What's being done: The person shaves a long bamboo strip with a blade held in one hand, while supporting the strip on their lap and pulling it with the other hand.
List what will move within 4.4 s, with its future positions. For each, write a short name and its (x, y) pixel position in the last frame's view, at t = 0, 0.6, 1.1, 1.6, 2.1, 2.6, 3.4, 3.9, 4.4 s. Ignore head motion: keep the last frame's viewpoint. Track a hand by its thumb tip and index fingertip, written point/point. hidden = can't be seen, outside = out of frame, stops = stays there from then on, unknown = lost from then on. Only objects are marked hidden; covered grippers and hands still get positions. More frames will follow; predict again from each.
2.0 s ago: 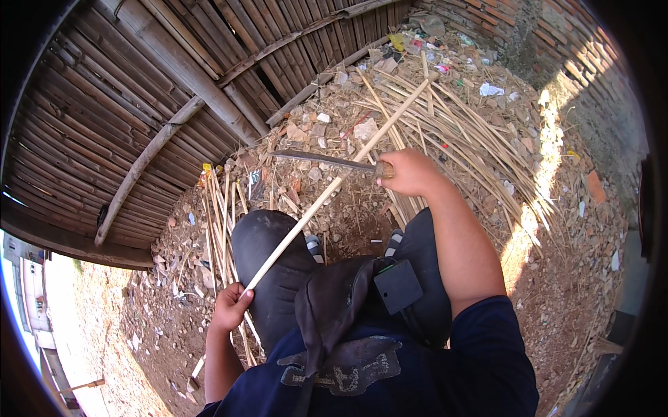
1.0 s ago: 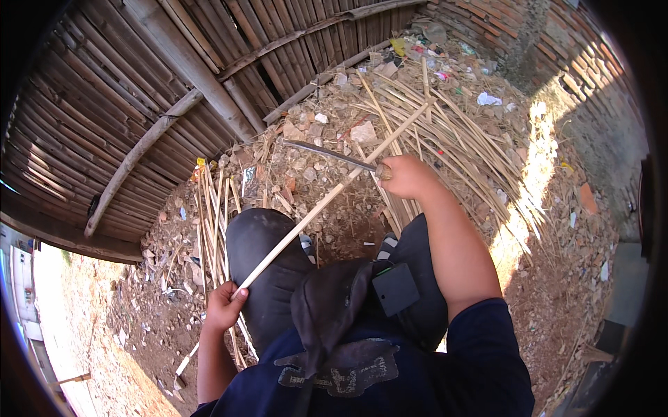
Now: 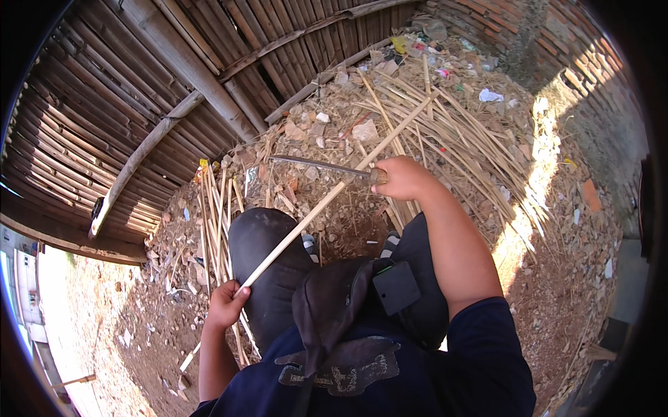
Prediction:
long knife with wooden handle: (330, 166) (329, 165) (329, 165) (328, 164) (329, 165) (329, 164) (338, 151) (340, 148) (343, 145)
right hand: (377, 190)/(376, 175) (377, 190)/(376, 173) (375, 191)/(375, 171) (375, 191)/(375, 169) (375, 191)/(375, 170) (374, 191)/(373, 169) (380, 181)/(382, 164) (379, 179)/(385, 157) (382, 178)/(389, 161)

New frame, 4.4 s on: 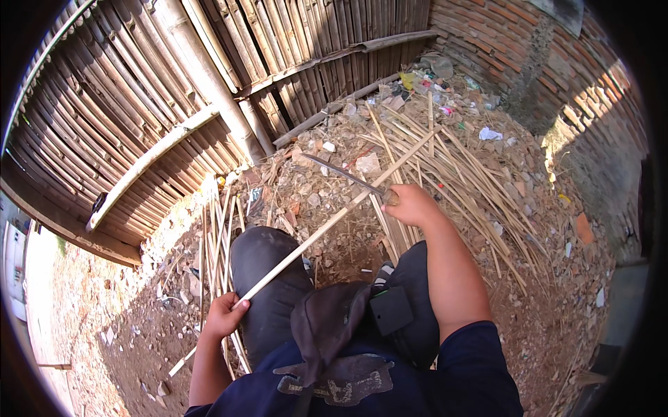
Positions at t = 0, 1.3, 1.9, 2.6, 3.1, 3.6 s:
long knife with wooden handle: (350, 176) (342, 185) (347, 179) (367, 166) (350, 177) (332, 192)
right hand: (383, 210)/(391, 194) (380, 213)/(385, 195) (384, 210)/(386, 192) (393, 202)/(399, 188) (385, 211)/(388, 194) (375, 218)/(376, 202)

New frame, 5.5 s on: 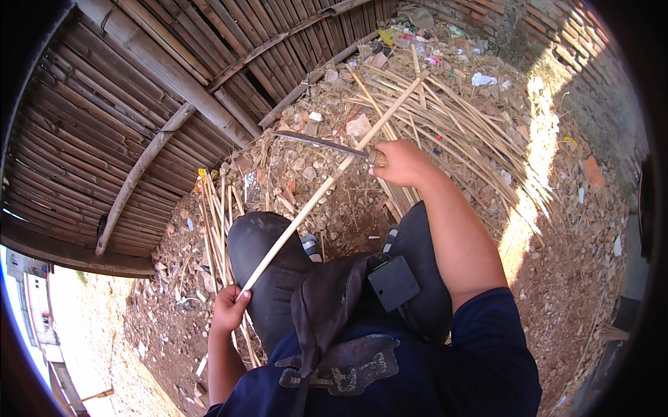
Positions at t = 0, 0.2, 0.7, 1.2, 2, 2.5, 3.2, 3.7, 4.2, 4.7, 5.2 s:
long knife with wooden handle: (329, 144) (330, 146) (330, 144) (333, 143) (342, 131) (337, 138) (336, 142) (324, 154) (324, 155) (311, 176) (319, 165)
right hand: (375, 172)/(378, 153) (375, 173)/(378, 154) (375, 172)/(378, 153) (383, 170)/(387, 156) (381, 166)/(386, 151) (381, 169)/(383, 152) (380, 170)/(383, 155) (375, 178)/(375, 161) (376, 176)/(377, 160) (369, 186)/(364, 166) (371, 182)/(371, 166)

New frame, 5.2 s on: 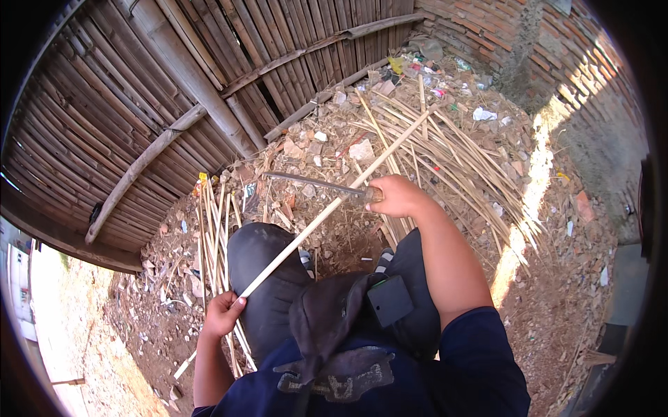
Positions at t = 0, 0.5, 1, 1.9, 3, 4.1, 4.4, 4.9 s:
long knife with wooden handle: (325, 185) (324, 179) (345, 156) (320, 182) (334, 163) (339, 160) (309, 192) (310, 187)
right hand: (372, 206)/(373, 190) (370, 206)/(370, 191) (379, 194)/(380, 183) (371, 205)/(372, 191) (377, 195)/(377, 183) (378, 193)/(380, 178) (365, 210)/(363, 193) (367, 208)/(366, 193)

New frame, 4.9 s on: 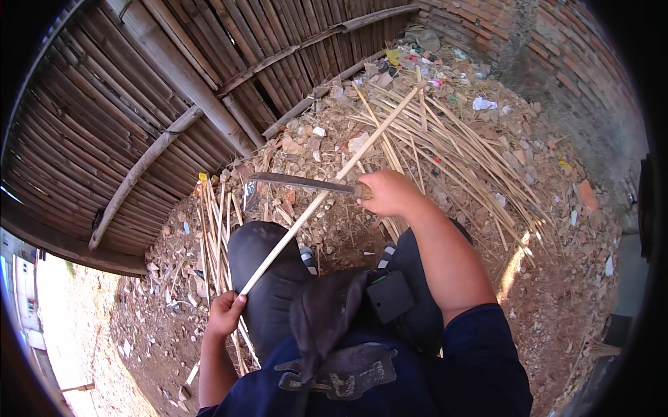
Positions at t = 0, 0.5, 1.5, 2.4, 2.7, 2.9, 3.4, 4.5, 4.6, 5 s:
long knife with wooden handle: (310, 182) (316, 179) (351, 146) (327, 166) (323, 167) (330, 165) (337, 160) (336, 175) (336, 174) (321, 178)
right hand: (368, 202)/(367, 187) (368, 202)/(369, 189) (386, 183)/(391, 169) (373, 189)/(376, 176) (373, 193)/(376, 181) (376, 191)/(379, 180) (380, 192)/(381, 174) (380, 201)/(386, 188) (380, 201)/(386, 188) (371, 199)/(373, 183)

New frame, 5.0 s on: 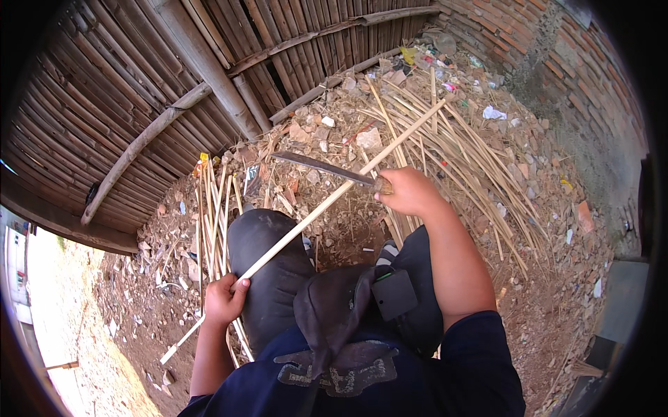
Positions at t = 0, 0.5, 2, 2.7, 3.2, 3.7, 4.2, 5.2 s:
long knife with wooden handle: (333, 170) (333, 173) (332, 170) (335, 174) (336, 178) (339, 165) (341, 163) (361, 115)
right hand: (382, 197)/(385, 180) (382, 203)/(382, 188) (380, 199)/(384, 186) (379, 200)/(379, 181) (379, 205)/(382, 189) (381, 197)/(383, 180) (384, 195)/(385, 180) (374, 180)/(375, 174)

